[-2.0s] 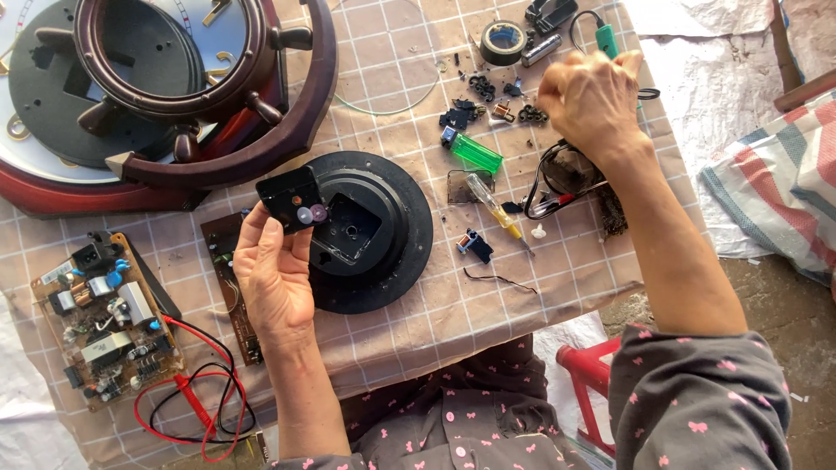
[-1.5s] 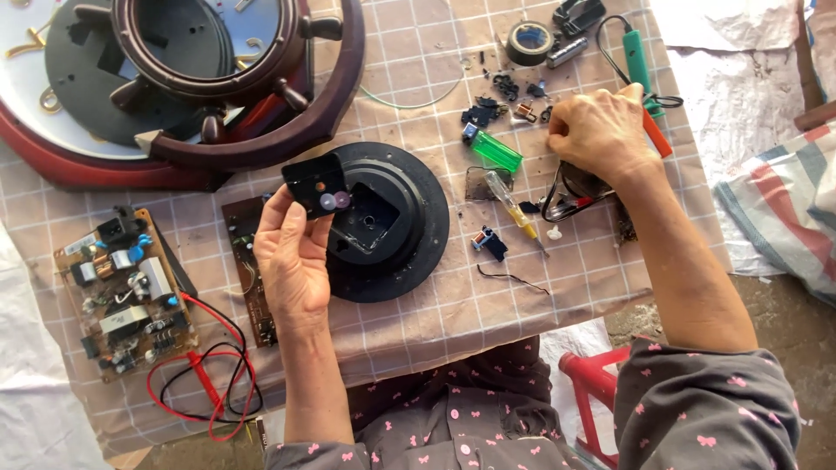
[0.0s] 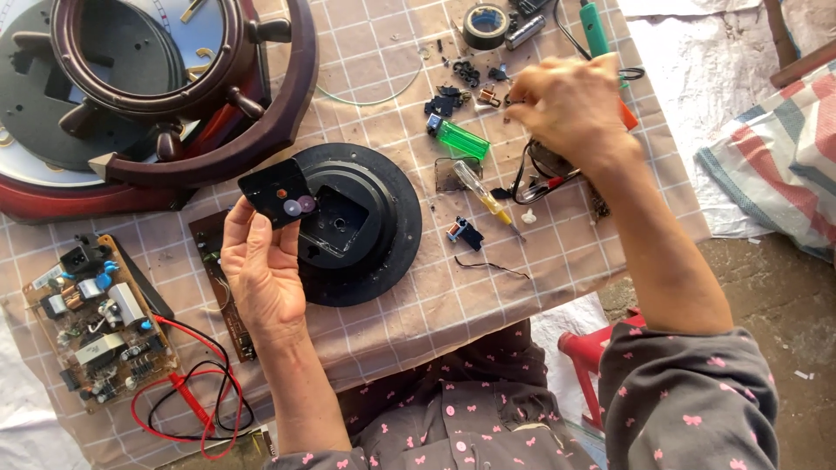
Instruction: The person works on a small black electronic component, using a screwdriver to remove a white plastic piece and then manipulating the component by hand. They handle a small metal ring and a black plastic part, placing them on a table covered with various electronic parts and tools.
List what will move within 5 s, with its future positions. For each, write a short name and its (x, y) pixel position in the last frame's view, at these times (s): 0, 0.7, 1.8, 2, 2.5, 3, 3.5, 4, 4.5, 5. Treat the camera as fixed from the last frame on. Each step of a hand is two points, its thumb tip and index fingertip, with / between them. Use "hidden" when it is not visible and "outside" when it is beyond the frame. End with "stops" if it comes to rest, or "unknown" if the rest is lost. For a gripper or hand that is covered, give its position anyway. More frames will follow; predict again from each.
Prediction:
thin red-handled screwdriver: (556, 180) (556, 180) (570, 178) (577, 186) (564, 166) (556, 158) (566, 149) (576, 139) (587, 128) (560, 118)
dark dirty rag: (559, 163) (562, 152) (592, 158) (608, 165) (584, 147) (635, 171) (622, 169) stops
right hand: (502, 113)/(518, 105) (551, 188)/(564, 148) (581, 168)/(582, 158) (591, 168)/(593, 161) (566, 154)/(588, 135) (561, 149)/(583, 158) (544, 166)/(555, 175) (536, 168)/(546, 171) (520, 175)/(529, 177) (500, 188)/(508, 193)

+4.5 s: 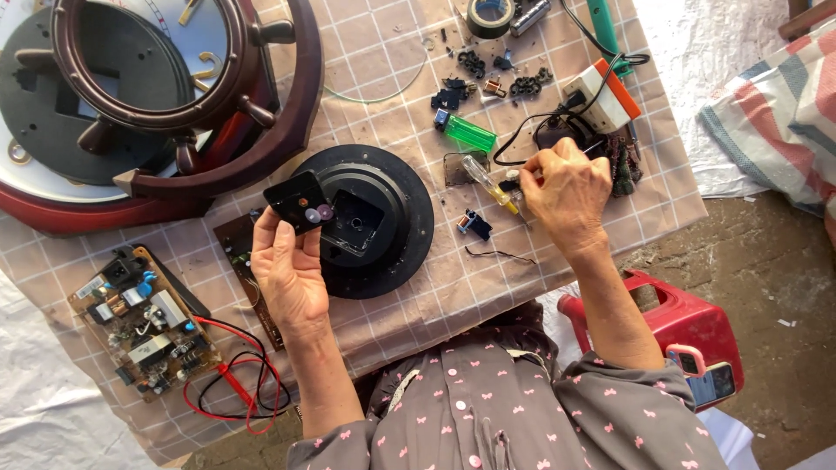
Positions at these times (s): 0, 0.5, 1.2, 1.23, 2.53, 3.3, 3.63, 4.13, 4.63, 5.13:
small white plastic piece: hidden hidden (504, 187) (504, 187) (506, 186) (483, 199) (474, 205) stops
thin red-handled screwdriver: (590, 148) (567, 157) (567, 157) (567, 157) (567, 157) (567, 157) (567, 157) (567, 157) (574, 153) (555, 162)
right hand: (524, 171)/(533, 173) (507, 188)/(514, 193) (510, 181)/(512, 180) (512, 179)/(512, 178) (510, 176)/(513, 173) (473, 209)/(479, 208) (530, 192)/(532, 191) (538, 201)/(532, 189) (552, 178)/(548, 169) (545, 211)/(552, 204)

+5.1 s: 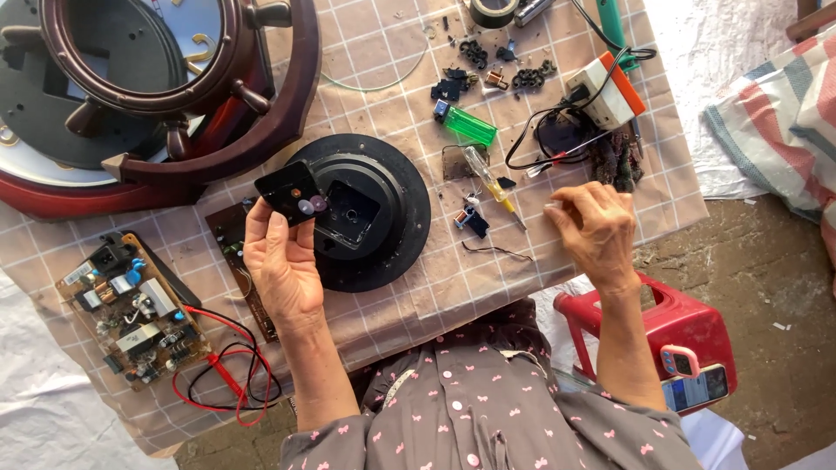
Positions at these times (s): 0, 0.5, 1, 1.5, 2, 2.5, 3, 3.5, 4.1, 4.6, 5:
roll of black tape: (492, 8) (492, 8) (492, 8) (492, 8) (492, 8) (492, 8) (492, 8) (492, 8) outside outside outside
small white plastic piece: (473, 200) (495, 220) stops
right hand: (544, 209)/(552, 202) (488, 225)/(504, 213) (537, 162)/(540, 161) (481, 79)/(487, 72) (445, 88)/(455, 84) (500, 28)/(497, 30) (478, 47)/(487, 39) (490, 32)/(499, 20) outside outside (512, 1)/outside

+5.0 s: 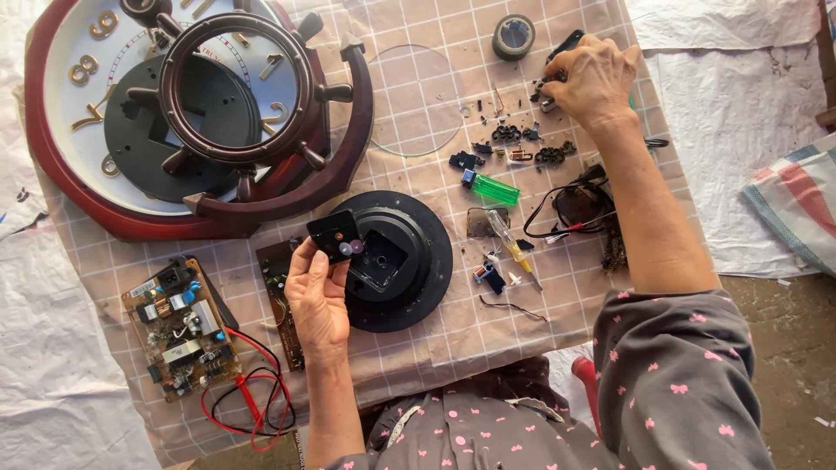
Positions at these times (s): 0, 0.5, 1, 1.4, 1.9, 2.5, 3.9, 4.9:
black clock movement with gears: (334, 235) (335, 236) (336, 235) (336, 236) (333, 237) (363, 260) (446, 284) (371, 232)
left hand: (322, 253)/(316, 236) (322, 254)/(319, 237) (322, 253)/(318, 236) (323, 253)/(319, 236) (319, 252)/(315, 239) (339, 274)/(333, 262) (435, 299)/(425, 283) (358, 251)/(346, 240)
right hand: (543, 87)/(549, 75) (552, 60)/(558, 57) (559, 72)/(560, 70) (539, 90)/(548, 94) (545, 101)/(546, 101) (526, 221)/(518, 211) (450, 286)/(453, 289) (574, 127)/(574, 128)

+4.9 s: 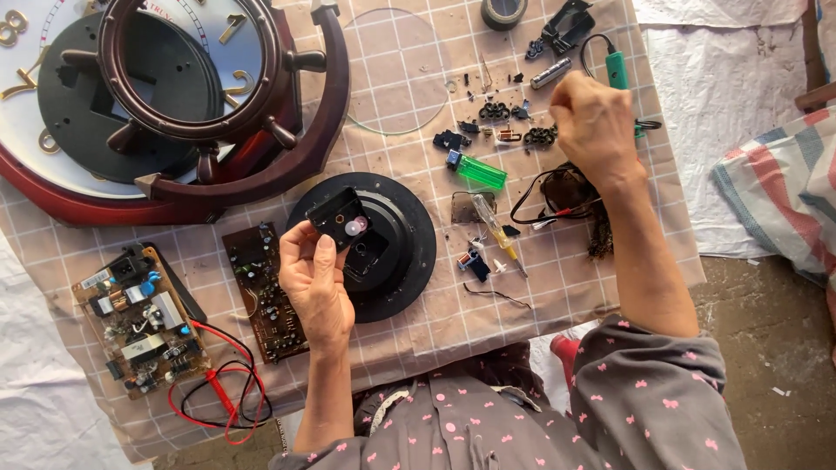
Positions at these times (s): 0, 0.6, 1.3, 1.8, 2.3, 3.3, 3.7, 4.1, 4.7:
black clock movement with gears: (341, 218) (336, 219) (340, 220) (349, 229) (329, 254) (365, 262) (362, 263) (363, 265) (359, 279)
small metal ring: hidden hidden (503, 192) (501, 221) (517, 228) (492, 261) (486, 268) (488, 271) (477, 312)
left hand: (327, 239)/(314, 226) (325, 239)/(314, 224) (326, 238)/(318, 224) (329, 243)/(322, 227) (305, 257)/(301, 242) (341, 257)/(340, 249) (333, 258)/(338, 248) (332, 258)/(337, 248) (475, 319)/(476, 308)
right hand: (560, 105)/(560, 107) (490, 133)/(491, 120) (503, 189)/(493, 195) (507, 221)/(495, 223) (522, 233)/(514, 227) (498, 263)/(490, 258) (491, 273)/(487, 258) (491, 278)/(487, 263) (481, 310)/(485, 302)

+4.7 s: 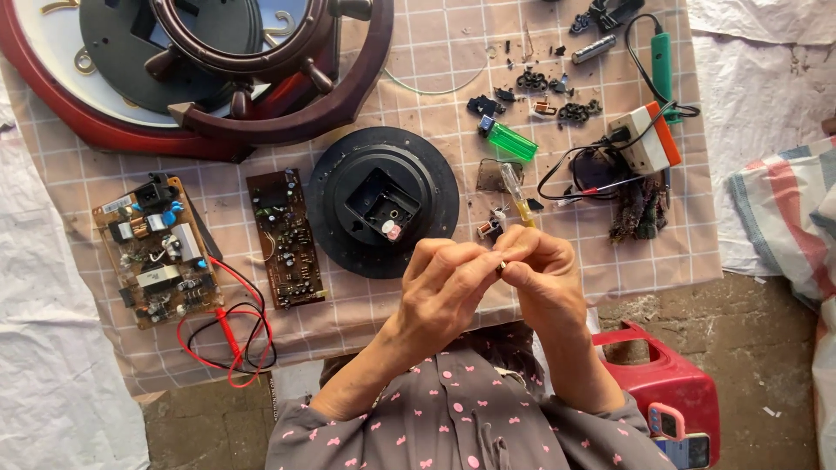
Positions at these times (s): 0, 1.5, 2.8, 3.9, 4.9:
small metal ring: (502, 265) (488, 270) stops
left hand: (501, 269)/(505, 255) (489, 271)/(483, 268) (485, 272)/(489, 260) stops
right hand: (504, 267)/(507, 261) (497, 268)/(486, 274) (491, 271)/(489, 268) (489, 269)/(487, 265) (488, 263)/(482, 265)

